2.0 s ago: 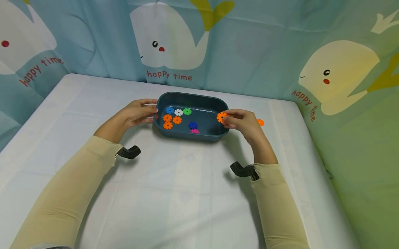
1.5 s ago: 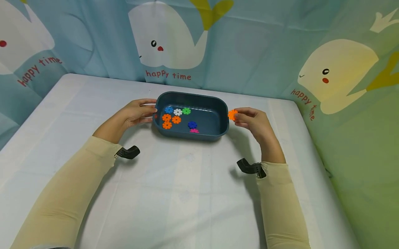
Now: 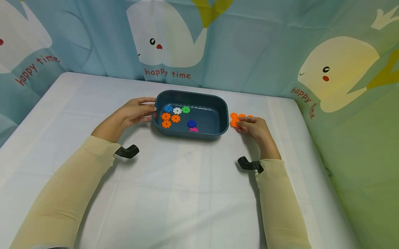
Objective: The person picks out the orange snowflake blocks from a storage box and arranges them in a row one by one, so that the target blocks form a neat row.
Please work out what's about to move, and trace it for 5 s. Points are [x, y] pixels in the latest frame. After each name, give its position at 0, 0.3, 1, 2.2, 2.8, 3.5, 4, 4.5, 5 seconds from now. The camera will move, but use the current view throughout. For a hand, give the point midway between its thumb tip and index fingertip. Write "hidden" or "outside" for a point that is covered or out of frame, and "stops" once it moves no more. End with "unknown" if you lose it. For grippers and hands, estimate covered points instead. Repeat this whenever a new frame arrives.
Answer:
right hand: [246, 121] [246, 122] [246, 122] [202, 111] [186, 115] [184, 117] stops

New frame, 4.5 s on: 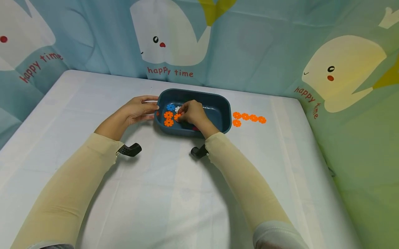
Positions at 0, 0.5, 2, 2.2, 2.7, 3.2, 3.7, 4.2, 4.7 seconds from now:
orange snowflake block: [178, 117] [178, 117] [178, 117] [178, 117] [179, 116] [180, 115] [181, 115] [184, 116] [188, 117]
right hand: [185, 117] [185, 117] [185, 116] [186, 116] [186, 114] [188, 113] [190, 113] [191, 114] [196, 114]

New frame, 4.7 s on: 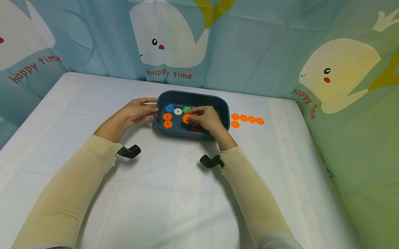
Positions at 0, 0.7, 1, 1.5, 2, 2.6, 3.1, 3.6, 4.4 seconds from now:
orange snowflake block: [187, 119] [194, 119] [196, 118] [201, 117] [207, 117] [216, 117] [224, 117] [229, 117] [238, 116]
right hand: [195, 116] [201, 117] [204, 116] [209, 116] [215, 115] [224, 115] [233, 115] [238, 115] [249, 114]

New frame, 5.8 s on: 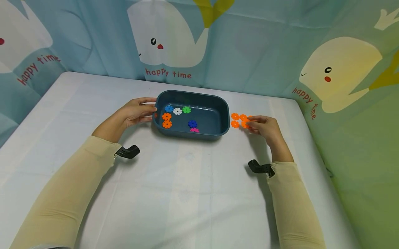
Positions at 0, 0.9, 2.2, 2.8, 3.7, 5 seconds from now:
right hand: [256, 120] [254, 123] [256, 124] [247, 109] [186, 115] [175, 123]

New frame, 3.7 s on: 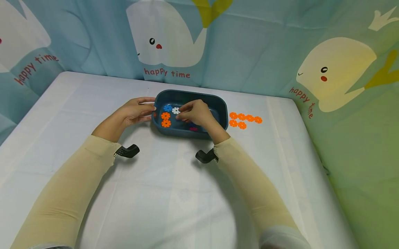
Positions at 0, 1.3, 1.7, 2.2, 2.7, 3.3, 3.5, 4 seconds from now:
right hand: [185, 114] [174, 123] [174, 123] [174, 122] [176, 120] [176, 119] stops

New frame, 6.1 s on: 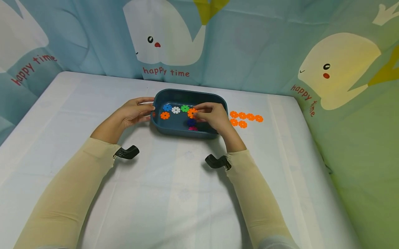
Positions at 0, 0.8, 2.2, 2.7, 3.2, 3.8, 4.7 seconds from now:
orange snowflake block: [193, 113] [201, 110] [241, 106] [249, 109] [254, 116] [253, 123] [252, 124]
right hand: [202, 112] [211, 109] [251, 105] [258, 108] [264, 115] [264, 121] [263, 122]

